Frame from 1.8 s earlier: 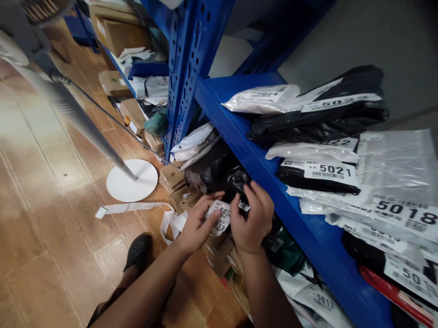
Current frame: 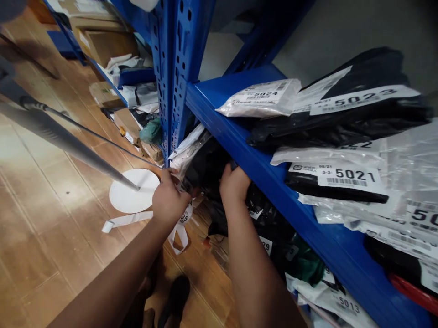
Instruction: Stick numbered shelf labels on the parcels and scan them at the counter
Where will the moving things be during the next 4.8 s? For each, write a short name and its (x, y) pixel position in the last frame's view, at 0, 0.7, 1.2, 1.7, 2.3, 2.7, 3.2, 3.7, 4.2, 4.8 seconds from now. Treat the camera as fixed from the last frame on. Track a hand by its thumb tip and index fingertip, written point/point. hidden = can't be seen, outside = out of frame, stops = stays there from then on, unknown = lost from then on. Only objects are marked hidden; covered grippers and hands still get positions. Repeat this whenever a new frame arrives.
strip of numbered labels: (182, 221) (173, 206) (172, 203) (178, 206) (186, 240) (200, 248) (203, 222) (184, 213) (180, 202) (190, 214)
number label 5034: hidden (177, 199) (176, 199) (182, 202) (185, 248) (197, 257) (205, 218) (189, 207) (189, 177) (197, 186)
left hand: (191, 183)/(177, 172) (173, 173)/(175, 165) (170, 176)/(176, 170) (178, 180)/(183, 159) (182, 212)/(174, 201) (194, 224)/(186, 213) (206, 195)/(206, 198) (186, 197)/(188, 207) (185, 169)/(192, 177) (196, 180)/(194, 192)
right hand: (231, 162)/(228, 160) (238, 183)/(235, 188) unknown

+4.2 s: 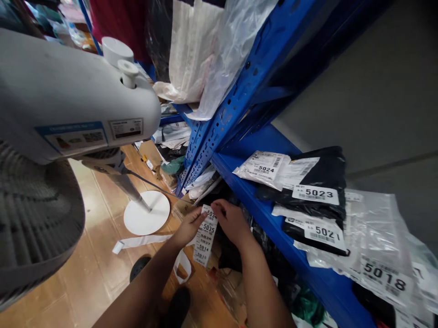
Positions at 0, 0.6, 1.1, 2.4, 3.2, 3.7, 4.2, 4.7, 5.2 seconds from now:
strip of numbered labels: (205, 237) (209, 246) (188, 230) (190, 229) (200, 210) (199, 215) (199, 219) (175, 212) (168, 216)
left hand: (210, 211)/(213, 215) (216, 218)/(211, 226) (193, 219)/(191, 222) (198, 206)/(193, 214) (203, 189)/(204, 193) unknown
right hand: (213, 204)/(210, 204) (220, 215)/(216, 218) (203, 203)/(196, 199) (216, 197)/(212, 199) (209, 189)/(202, 186) (209, 188)/(208, 186) (212, 188)/(210, 189) (215, 191)/(211, 189) (212, 208)/(209, 212)

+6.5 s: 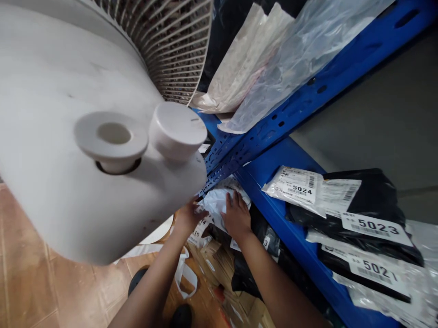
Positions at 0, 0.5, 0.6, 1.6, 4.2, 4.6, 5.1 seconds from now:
strip of numbered labels: (197, 233) (209, 223) (210, 224) (217, 233) hidden hidden outside
pale blue-white plastic parcel: (219, 203) (228, 202) (228, 202) (228, 202) hidden hidden hidden
number label 5014: hidden (211, 220) (212, 221) (220, 228) hidden hidden outside
number label 5015: hidden (206, 232) (207, 233) (215, 241) hidden hidden outside
left hand: (207, 212)/(198, 196) (215, 208)/(210, 194) (216, 209)/(212, 195) (225, 212)/(221, 216) unknown
right hand: (223, 212)/(228, 194) (230, 208)/(223, 201) (225, 205)/(224, 200) (225, 212)/(225, 212) unknown

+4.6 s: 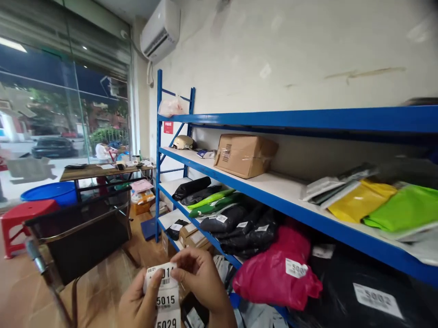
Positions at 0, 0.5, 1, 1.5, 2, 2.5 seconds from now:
strip of numbered labels: (165, 299) (180, 214) (179, 212) (185, 199) (178, 190) (178, 188)
number label 5014: (163, 274) (185, 203) (196, 197) (196, 196) (196, 196) hidden
number label 5015: (166, 301) (182, 209) (183, 208) (185, 196) (180, 187) (188, 180)
left hand: (162, 270)/(161, 277) (184, 201)/(183, 210) (184, 203)/(182, 211) (182, 192)/(185, 198) (180, 186)/(181, 193) (178, 185)/(176, 191)
right hand: (165, 277)/(170, 260) (187, 202)/(187, 205) (199, 196)/(197, 197) (190, 193)/(190, 194) (180, 183)/(182, 186) (188, 179)/(189, 181)

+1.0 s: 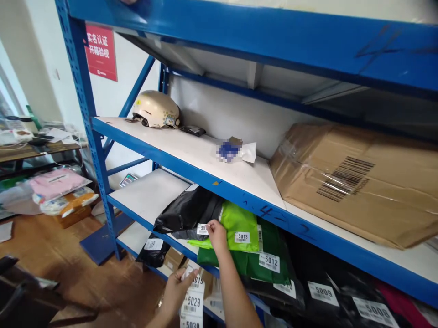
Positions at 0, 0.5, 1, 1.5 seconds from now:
strip of numbered labels: (193, 299) (201, 262) (176, 243) (168, 226)
number label 5015: (196, 281) (198, 253) (178, 232) (187, 203)
left hand: (199, 269)/(192, 283) (191, 250)/(195, 253) (177, 227)/(180, 238) (169, 220)/(166, 234)
right hand: (207, 225)/(206, 229) (203, 237)/(200, 237) (181, 227)/(183, 228) (186, 201)/(189, 204)

